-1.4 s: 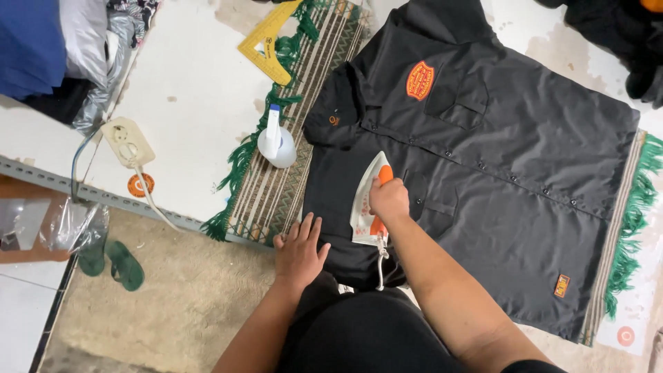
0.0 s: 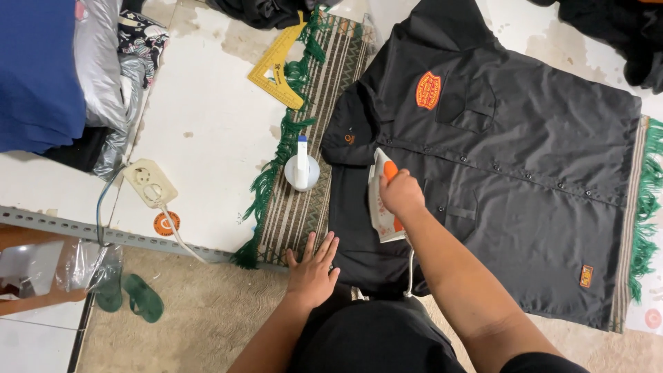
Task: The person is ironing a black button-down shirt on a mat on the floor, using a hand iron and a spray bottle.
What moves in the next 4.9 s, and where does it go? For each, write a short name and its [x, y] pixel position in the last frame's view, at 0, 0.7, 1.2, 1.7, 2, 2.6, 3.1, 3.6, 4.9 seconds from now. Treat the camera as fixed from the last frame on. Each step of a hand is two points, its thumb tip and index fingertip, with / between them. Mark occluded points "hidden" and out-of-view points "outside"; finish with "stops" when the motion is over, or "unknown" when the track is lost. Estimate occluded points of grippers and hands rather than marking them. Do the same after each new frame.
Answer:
white and orange iron: [386, 199] [419, 196] [463, 155] [485, 144] [513, 114] [533, 113] [529, 118] stops
left hand: [339, 267]/[337, 237] [348, 214]/[347, 206] [334, 153]/[332, 150] [329, 156]/[335, 152] [341, 159]/[343, 153] [340, 157]/[339, 151] [339, 149]/[334, 150] [336, 146]/[332, 151] [355, 81]/[352, 89]
right hand: [380, 174]/[398, 182] [414, 183]/[426, 188] [455, 165]/[468, 161] [482, 139]/[487, 149] [503, 131]/[513, 129] [517, 125]/[529, 127] [503, 166]/[527, 161] [360, 144]/[354, 136] [376, 136]/[362, 119]

